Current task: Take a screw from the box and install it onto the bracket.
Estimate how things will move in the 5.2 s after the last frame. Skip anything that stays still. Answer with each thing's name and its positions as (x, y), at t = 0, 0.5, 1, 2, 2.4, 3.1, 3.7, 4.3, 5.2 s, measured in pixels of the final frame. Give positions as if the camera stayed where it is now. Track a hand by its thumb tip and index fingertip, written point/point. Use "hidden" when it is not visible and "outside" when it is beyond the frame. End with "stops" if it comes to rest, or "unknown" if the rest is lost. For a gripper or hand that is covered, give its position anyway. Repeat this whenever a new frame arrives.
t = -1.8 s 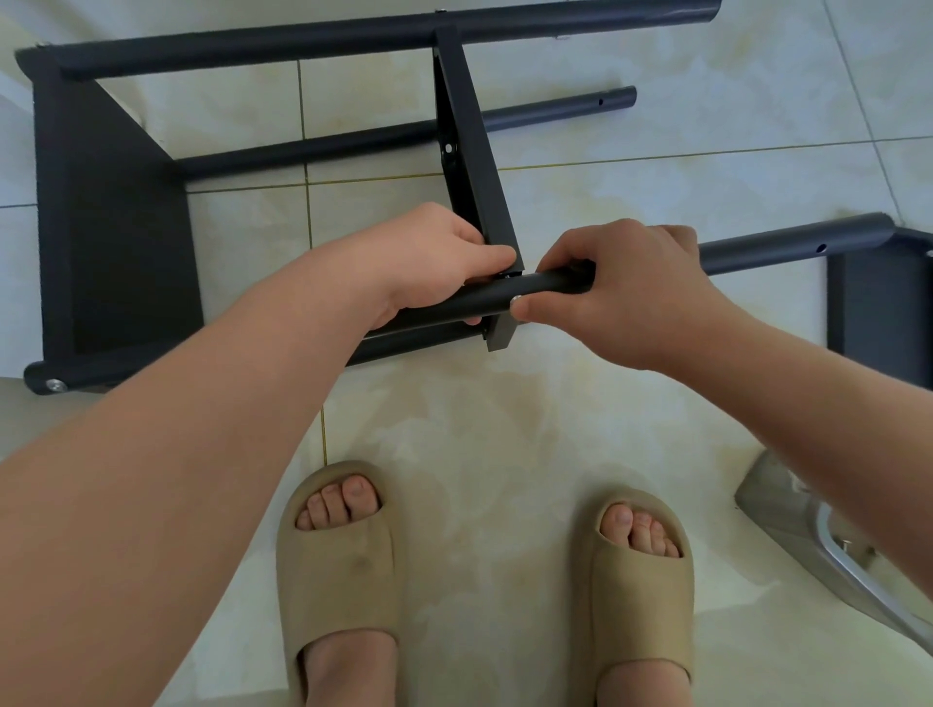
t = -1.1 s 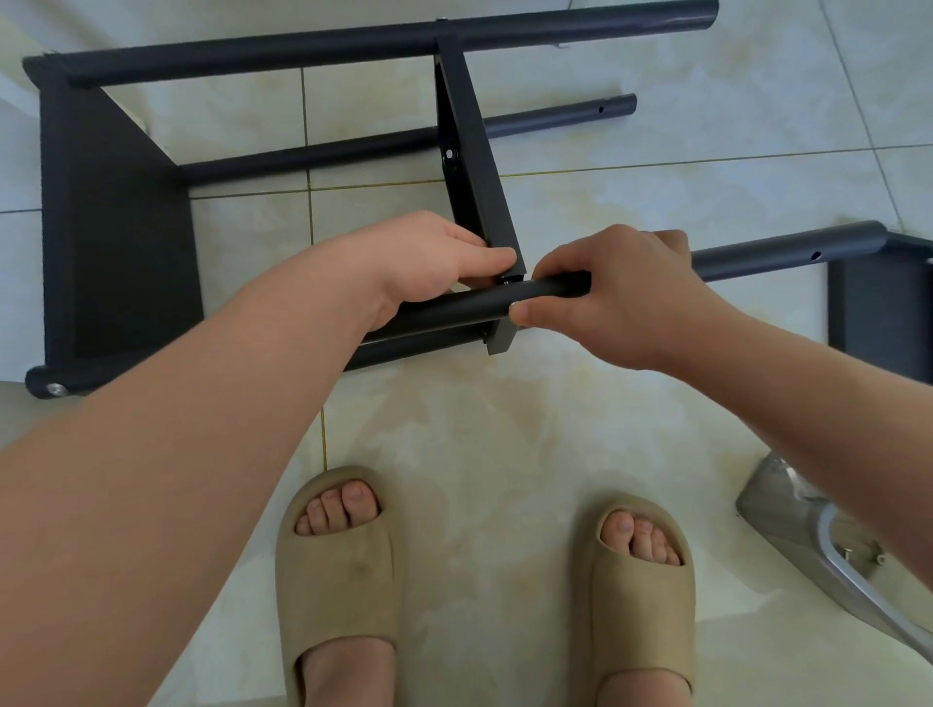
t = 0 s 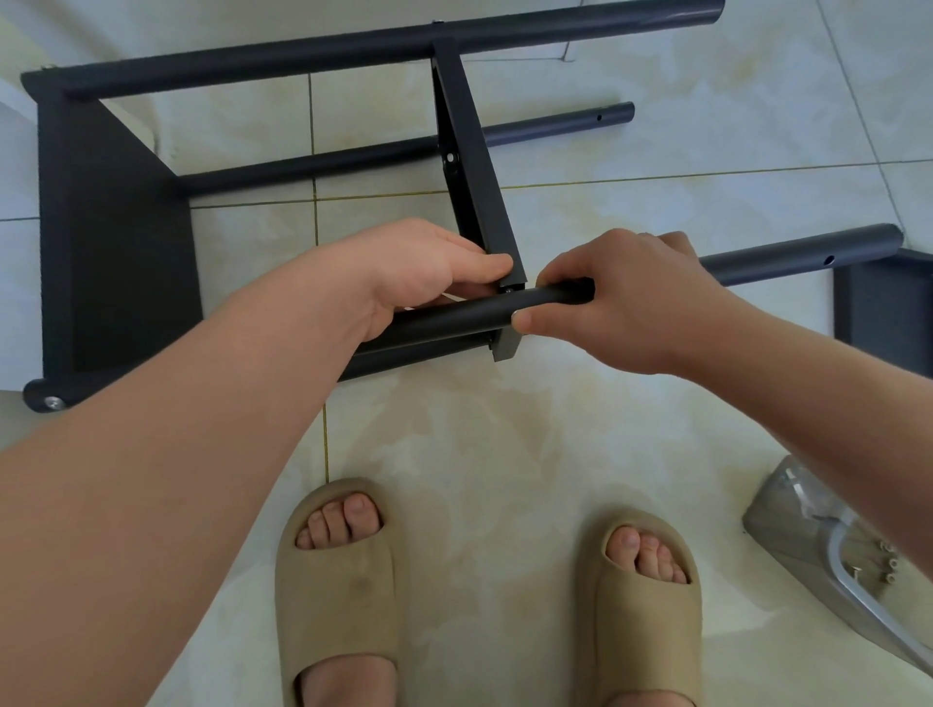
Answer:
black metal shelf rack: (466, 201) (466, 204) (465, 212) (460, 170) (461, 160) (456, 168) (454, 181) (514, 234) (527, 224)
left hand: (513, 267)/(506, 290) (515, 260)/(507, 283) (510, 274)/(502, 303) (518, 214)/(499, 242) (513, 322)/(506, 337) (433, 370)/(438, 291) (442, 379)/(433, 313) (471, 446)/(468, 365) (576, 496)/(574, 469)
right hand: (516, 290)/(542, 306) (506, 309)/(541, 330) (511, 304)/(543, 321) (515, 227)/(539, 235) (521, 213)/(542, 220) (518, 222)/(537, 225) (507, 251)/(522, 250) (558, 350)/(574, 344) (604, 421)/(615, 324)

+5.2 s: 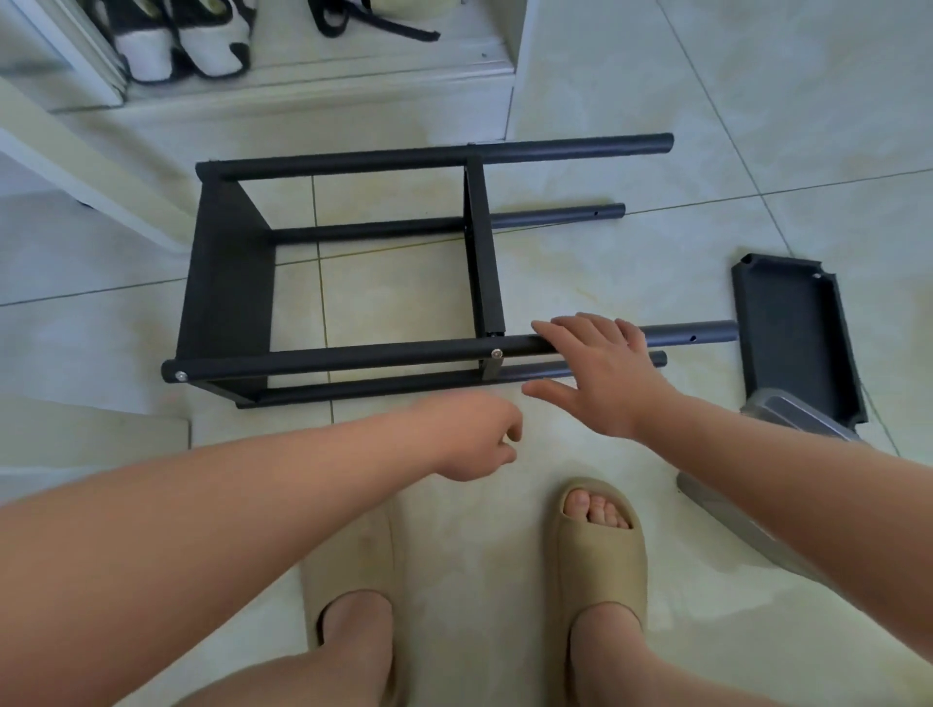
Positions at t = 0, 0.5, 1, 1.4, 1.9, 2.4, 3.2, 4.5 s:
left hand: (514, 444)/(517, 432) (657, 433)/(662, 414) (734, 465)/(734, 467) (739, 488)/(716, 473) (737, 492)/(710, 478) (739, 492)/(713, 477) (596, 283)/(632, 344) (492, 294)/(468, 322)
right hand: (519, 382)/(534, 324) (765, 458)/(772, 421) (759, 480)/(752, 464) (737, 464)/(723, 446) (732, 455)/(720, 449) (726, 464)/(717, 459) (646, 324)/(654, 319) (490, 340)/(524, 344)

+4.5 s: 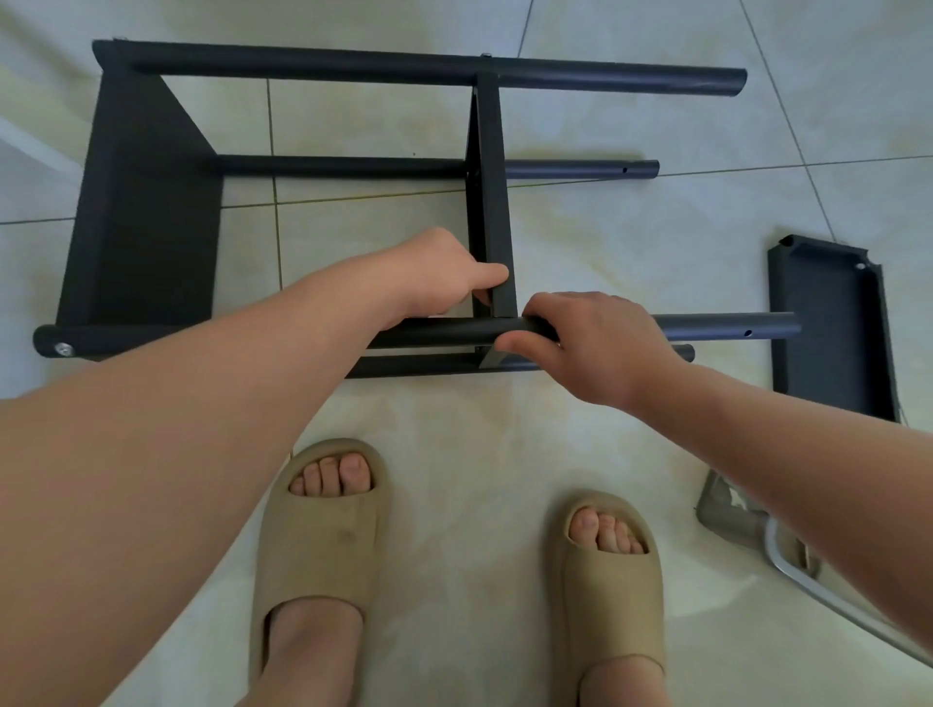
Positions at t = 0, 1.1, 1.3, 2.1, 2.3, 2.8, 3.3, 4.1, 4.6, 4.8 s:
black metal shelf rack: (481, 219) (476, 272) stops
left hand: (503, 268)/(468, 303) (496, 355)/(482, 374) (499, 355)/(487, 377) (441, 378)/(480, 361) (460, 372)/(482, 365) (480, 379)/(497, 378) (489, 381)/(508, 393) stops
right hand: (498, 331)/(539, 337) (490, 412)/(493, 282) (491, 409)/(490, 285) stops

